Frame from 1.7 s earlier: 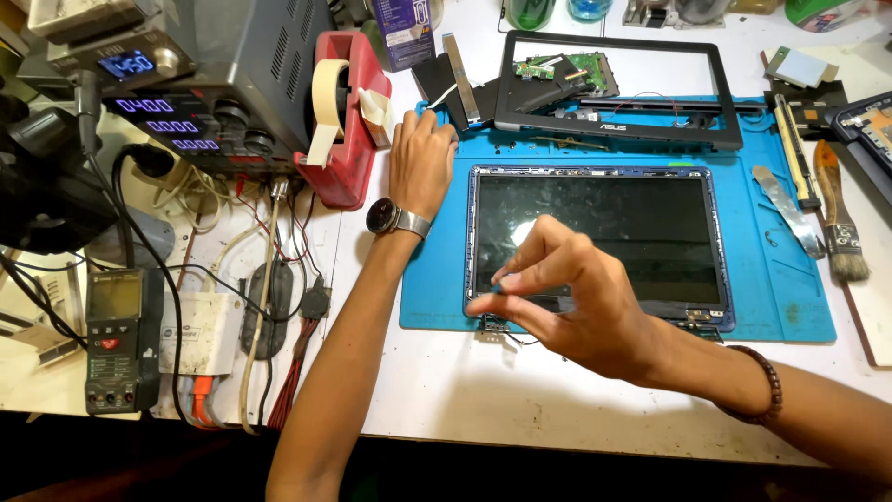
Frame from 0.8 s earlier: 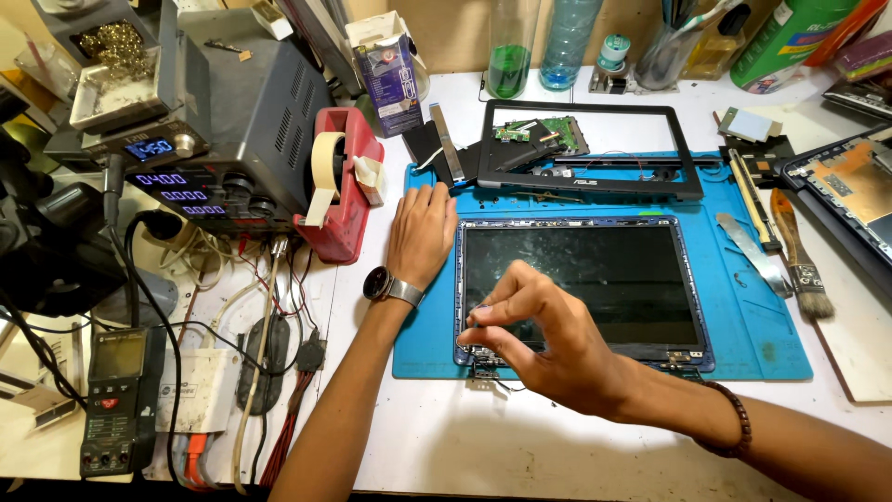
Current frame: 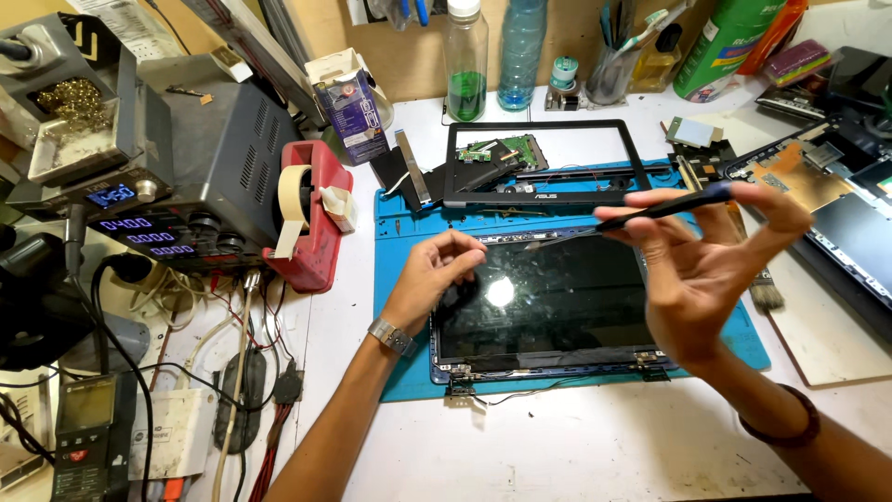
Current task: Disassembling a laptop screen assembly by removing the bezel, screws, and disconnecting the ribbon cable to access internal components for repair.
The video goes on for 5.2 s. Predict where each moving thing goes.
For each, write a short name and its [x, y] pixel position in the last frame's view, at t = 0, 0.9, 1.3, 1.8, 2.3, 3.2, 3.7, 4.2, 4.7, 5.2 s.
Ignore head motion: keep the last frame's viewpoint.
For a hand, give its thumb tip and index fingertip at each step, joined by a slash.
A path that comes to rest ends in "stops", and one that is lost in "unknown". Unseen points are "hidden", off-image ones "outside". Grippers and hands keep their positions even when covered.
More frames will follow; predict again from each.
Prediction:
dark blue precision screwdriver: [638, 215] [625, 237] [626, 243] [628, 240] [760, 204] [766, 313] [763, 291] [729, 309] [714, 316] [727, 296]
laptop screen assembly: [552, 300] [552, 300] [552, 300] [552, 300] [552, 300] [540, 286] stops
left hand: [480, 253]/[483, 250] [505, 270]/[509, 272] [511, 273]/[511, 280] [513, 278]/[516, 285] [565, 341]/[545, 332] [562, 353]/[566, 334] [561, 357]/[566, 331] [578, 343]/[584, 321] [573, 338]/[571, 333] [579, 356]/[576, 304]
right hand: [619, 230]/[700, 207] [637, 234]/[709, 223] [633, 235]/[709, 232] [637, 232]/[706, 215] [765, 182]/[890, 182] [780, 316]/[838, 296] [776, 287]/[841, 273] [738, 309]/[812, 295] [731, 316]/[814, 308] [737, 303]/[813, 300]

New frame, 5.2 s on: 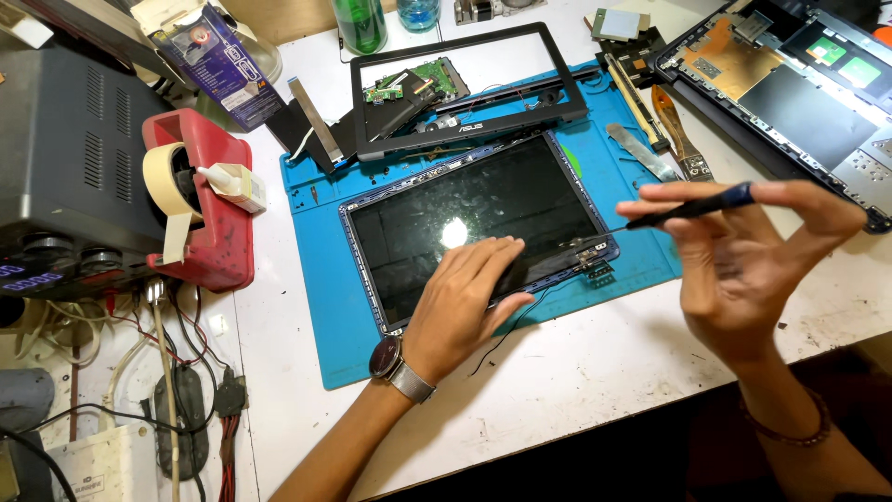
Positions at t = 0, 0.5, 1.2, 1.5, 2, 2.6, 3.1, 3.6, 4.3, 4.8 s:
dark blue precision screwdriver: [669, 215] [680, 194] [683, 211] [680, 206] [666, 192] [677, 200] [668, 202] [662, 193] [671, 203] [661, 205]
right hand: [681, 219]/[763, 205] [692, 193]/[746, 164] [664, 203]/[765, 170] [677, 188]/[771, 156] [687, 163]/[728, 146] [681, 178]/[765, 141] [682, 184]/[737, 162] [649, 211]/[724, 159] [670, 209]/[743, 177] [644, 220]/[738, 175]

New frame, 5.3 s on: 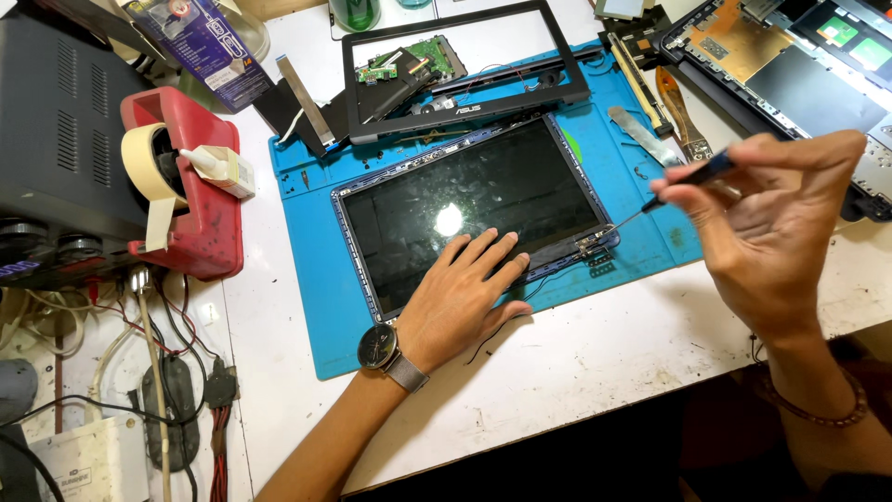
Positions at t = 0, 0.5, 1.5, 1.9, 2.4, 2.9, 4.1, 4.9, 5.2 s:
dark blue precision screwdriver: [669, 194] [666, 192] [677, 195] [670, 193] [650, 193] [656, 187] [643, 187] [654, 201] [647, 194]
right hand: [680, 186]/[750, 156] [662, 194]/[749, 151] [672, 197]/[759, 161] [673, 191]/[753, 159] [643, 199]/[733, 153] [652, 184]/[734, 142] [632, 200]/[710, 148] [650, 216]/[715, 171] [646, 202]/[710, 159]

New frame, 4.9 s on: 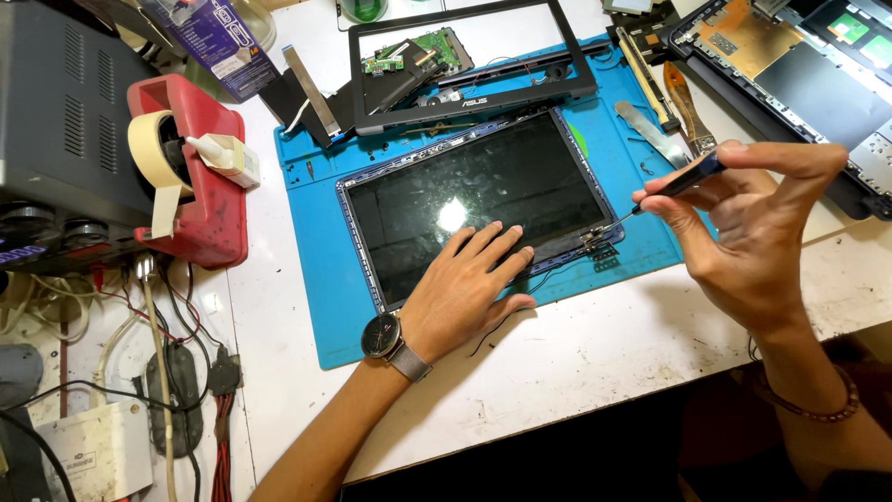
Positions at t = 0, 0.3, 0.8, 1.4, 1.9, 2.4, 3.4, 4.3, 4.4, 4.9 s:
dark blue precision screwdriver: [662, 192] [655, 185] [657, 182] [670, 178] [667, 191] [659, 199] [644, 197] [444, 296] [442, 298] [418, 307]
left hand: [531, 302]/[530, 253] [532, 300]/[529, 253] [530, 300]/[529, 253] [533, 302]/[530, 253] [542, 330]/[560, 276] [472, 258]/[485, 231] [471, 276]/[467, 203] [429, 301]/[454, 227] [423, 300]/[452, 229] [415, 300]/[452, 235]
right hand: [657, 208]/[725, 162] [654, 195]/[720, 150] [655, 192]/[731, 151] [658, 185]/[744, 145] [660, 198]/[745, 157] [654, 207]/[727, 171] [645, 182]/[635, 174] [461, 294]/[494, 273] [459, 296]/[491, 276] [437, 311]/[451, 279]

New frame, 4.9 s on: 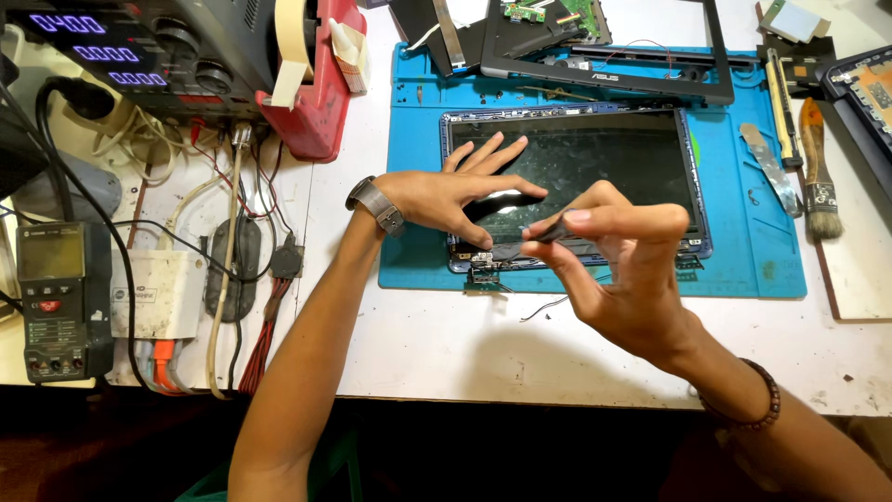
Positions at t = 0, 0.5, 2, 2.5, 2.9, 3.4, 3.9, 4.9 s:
dark blue precision screwdriver: [538, 238] [543, 233] [533, 214] [528, 218] [519, 219] [518, 214] [517, 218] [497, 228]
right hand: [546, 252]/[597, 216] [552, 246]/[591, 211] [535, 229]/[577, 185] [532, 235]/[576, 194] [524, 234]/[560, 194] [519, 228]/[549, 191] [516, 233]/[556, 195] [498, 244]/[526, 203]

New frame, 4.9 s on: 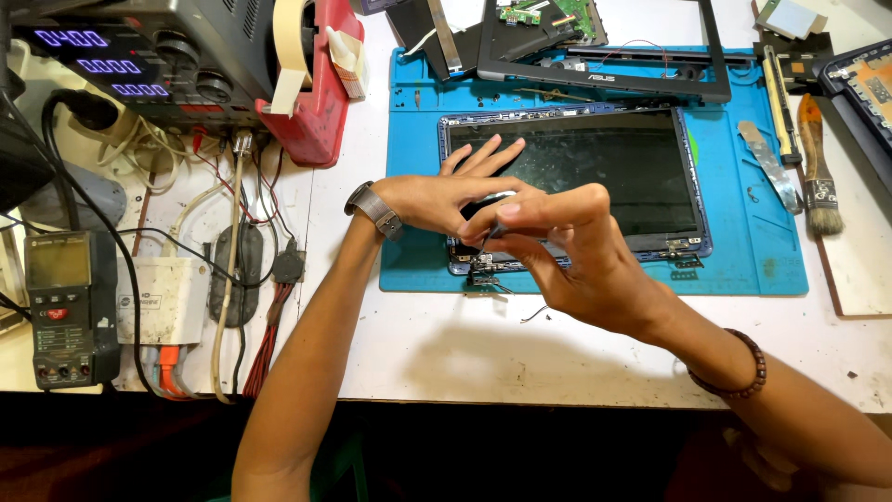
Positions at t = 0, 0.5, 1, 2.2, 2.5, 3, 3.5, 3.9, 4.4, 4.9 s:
dark blue precision screwdriver: [493, 231] [502, 220] [485, 227] [487, 38] [484, 37] [458, 37] [475, 35] [743, 59] [768, 132] [756, 142]
left hand: [489, 250]/[538, 195] [492, 244]/[542, 182] [494, 246]/[536, 188] [490, 252]/[539, 190] [488, 253]/[539, 191] [480, 228]/[512, 180] [459, 144]/[422, 150] [460, 145]/[435, 126] [460, 134]/[443, 127] [441, 131]/[441, 124]
right hand: [495, 247]/[520, 207] [499, 239]/[527, 194] [499, 232]/[522, 198] [492, 35]/outside [483, 33]/outside [453, 33]/outside [457, 25]/outside outside [764, 93]/[765, 71] [769, 84]/[773, 70]

